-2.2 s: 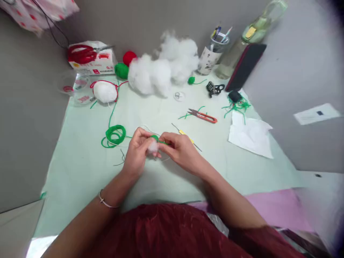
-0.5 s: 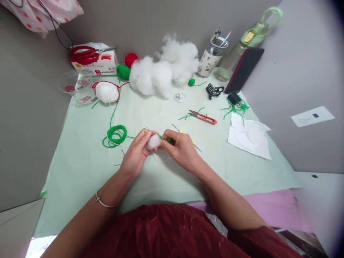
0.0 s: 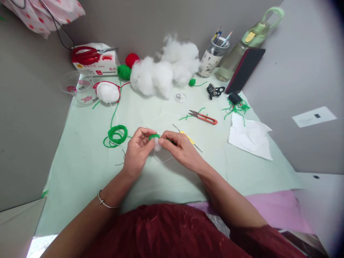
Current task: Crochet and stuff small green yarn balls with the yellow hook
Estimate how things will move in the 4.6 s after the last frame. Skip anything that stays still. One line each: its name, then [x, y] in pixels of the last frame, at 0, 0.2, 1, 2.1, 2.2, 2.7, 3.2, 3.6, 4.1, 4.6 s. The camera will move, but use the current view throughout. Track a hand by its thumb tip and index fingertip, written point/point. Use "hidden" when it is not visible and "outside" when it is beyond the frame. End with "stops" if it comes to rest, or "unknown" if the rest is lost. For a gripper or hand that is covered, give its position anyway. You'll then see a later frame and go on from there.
small green crochet piece with white stuffing: [155, 140] [156, 140] [158, 139] [156, 139] [153, 139] [156, 139] [153, 140] [158, 136] [151, 133] [146, 134]
left hand: [159, 138]/[153, 134] [160, 139]/[152, 136] [159, 137]/[154, 137] [159, 139]/[151, 137] [158, 138]/[150, 138] [162, 141]/[154, 137] [158, 140]/[151, 138] [156, 136]/[157, 129] [155, 133]/[154, 126] [150, 131]/[150, 129]
right hand: [159, 142]/[161, 149] [160, 140]/[164, 147] [160, 141]/[165, 146] [160, 142]/[162, 149] [158, 145]/[159, 152] [159, 140]/[165, 147] [155, 148]/[160, 152] [158, 138]/[168, 146] [153, 142]/[155, 149] [187, 134]/[181, 134]

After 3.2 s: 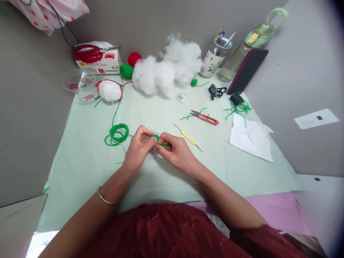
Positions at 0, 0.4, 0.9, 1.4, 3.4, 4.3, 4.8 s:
small green crochet piece with white stuffing: [155, 139] [160, 135] [153, 131] [148, 132] [154, 134] [151, 132] [152, 137]
yellow crochet hook: [188, 137] [188, 137] [188, 137] [185, 133] hidden [174, 145] [160, 154]
left hand: [159, 139]/[153, 137] [158, 134]/[159, 128] [157, 132]/[155, 125] [151, 130]/[152, 128] [156, 133]/[158, 134] [154, 132]/[156, 128] [153, 134]/[158, 134]
right hand: [156, 147]/[162, 151] [160, 137]/[170, 145] [155, 141]/[156, 148] [188, 134]/[183, 133] [139, 181]/[132, 186] [159, 133]/[157, 140] [153, 150]/[152, 153]

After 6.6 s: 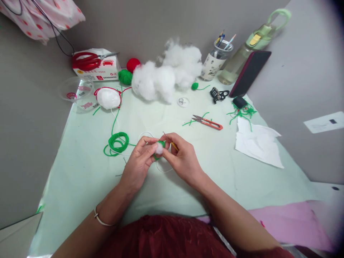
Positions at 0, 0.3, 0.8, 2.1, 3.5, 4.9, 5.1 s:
small green crochet piece with white stuffing: [160, 147] [158, 147] [159, 147] [153, 144] [154, 145] [151, 145] [145, 140]
yellow crochet hook: [175, 147] [175, 147] [176, 146] [177, 166] [183, 166] [181, 167] [183, 175]
left hand: [158, 143]/[157, 143] [160, 145]/[157, 141] [154, 140]/[160, 141] [157, 144]/[155, 138] [153, 142]/[154, 139] [151, 143]/[153, 138] [146, 138]/[146, 135]
right hand: [159, 149]/[161, 145] [160, 149]/[159, 143] [162, 145]/[163, 142] [161, 151]/[158, 159] [162, 148]/[160, 161] [156, 157]/[151, 168] [162, 158]/[151, 163]

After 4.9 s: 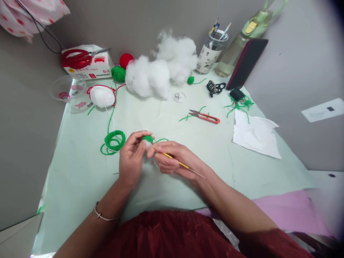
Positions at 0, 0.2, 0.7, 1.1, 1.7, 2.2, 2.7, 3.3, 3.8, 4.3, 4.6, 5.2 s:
small green crochet piece with white stuffing: [147, 141] [141, 137] [152, 145] [145, 139] [152, 142] stops
yellow crochet hook: [176, 161] [178, 169] [192, 132] stops
left hand: [147, 139]/[148, 135] [141, 134]/[142, 132] [152, 141]/[151, 136] [144, 137]/[143, 134] [151, 143]/[145, 140] [154, 142]/[148, 137] [152, 142]/[147, 141] [155, 143]/[147, 141] [152, 142]/[150, 140] [153, 143]/[147, 141] [153, 143]/[149, 143] [153, 143]/[149, 143]
right hand: [151, 153]/[147, 165] [157, 154]/[147, 160] [145, 158]/[146, 147] [154, 147]/[160, 153] [149, 144]/[163, 157] [149, 150]/[159, 155] [152, 145]/[162, 153] [153, 143]/[165, 154] [153, 148]/[162, 158] [154, 150]/[159, 159] [153, 149]/[164, 158] [155, 153]/[150, 157]

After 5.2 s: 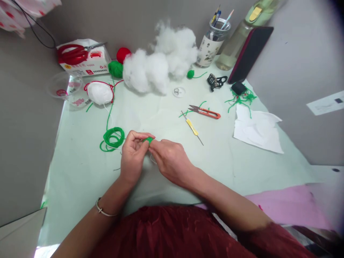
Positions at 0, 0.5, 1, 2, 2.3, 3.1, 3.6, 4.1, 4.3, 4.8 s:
small green crochet piece with white stuffing: [149, 140] [153, 138] [148, 138] [150, 140] [151, 139] [150, 138] [146, 139] [142, 136] stops
yellow crochet hook: [192, 127] [192, 127] [192, 127] [192, 127] [192, 127] [192, 127] [192, 127] [188, 125] [184, 131] [169, 155]
left hand: [151, 139]/[146, 140] [157, 140]/[149, 138] [153, 138]/[147, 136] [152, 139]/[146, 140] [154, 138]/[149, 138] [152, 139]/[151, 135] [151, 138]/[147, 135] [145, 133]/[139, 131] [148, 135]/[144, 132] [147, 135]/[143, 132]
right hand: [153, 149]/[149, 154] [156, 139]/[156, 145] [151, 141]/[158, 154] [152, 145]/[152, 146] [153, 139]/[159, 148] [153, 139]/[160, 149] [149, 149]/[146, 151] [188, 127]/[186, 123] [181, 129]/[179, 128] [153, 143]/[150, 148]

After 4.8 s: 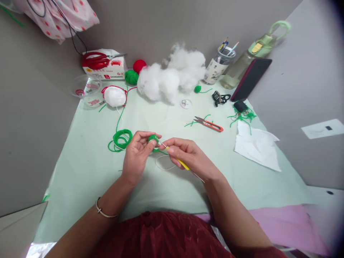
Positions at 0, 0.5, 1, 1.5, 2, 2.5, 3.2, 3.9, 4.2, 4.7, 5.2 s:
small green crochet piece with white stuffing: [153, 140] [153, 140] [155, 143] [153, 140] [160, 145] [163, 143] [155, 144] [157, 143] [155, 145] [153, 141] [154, 141]
yellow crochet hook: [179, 160] [181, 159] [178, 166] [176, 173] [171, 150] [176, 147] [181, 163] [184, 159] [174, 170] [184, 163] [185, 160]
left hand: [158, 140]/[154, 136] [158, 140]/[154, 136] [159, 141]/[157, 140] [158, 139]/[156, 136] [164, 147]/[160, 142] [166, 143]/[165, 139] [160, 144]/[158, 140] [160, 143]/[160, 139] [160, 145]/[160, 143] [157, 141]/[152, 137] [160, 141]/[157, 137]
right hand: [166, 147]/[160, 152] [165, 148]/[158, 151] [164, 151]/[161, 153] [161, 166]/[153, 170] [158, 146]/[167, 147] [162, 145]/[169, 144] [165, 153]/[157, 155] [166, 148]/[163, 152] [162, 155]/[160, 160] [163, 153]/[158, 156] [173, 141]/[166, 143]

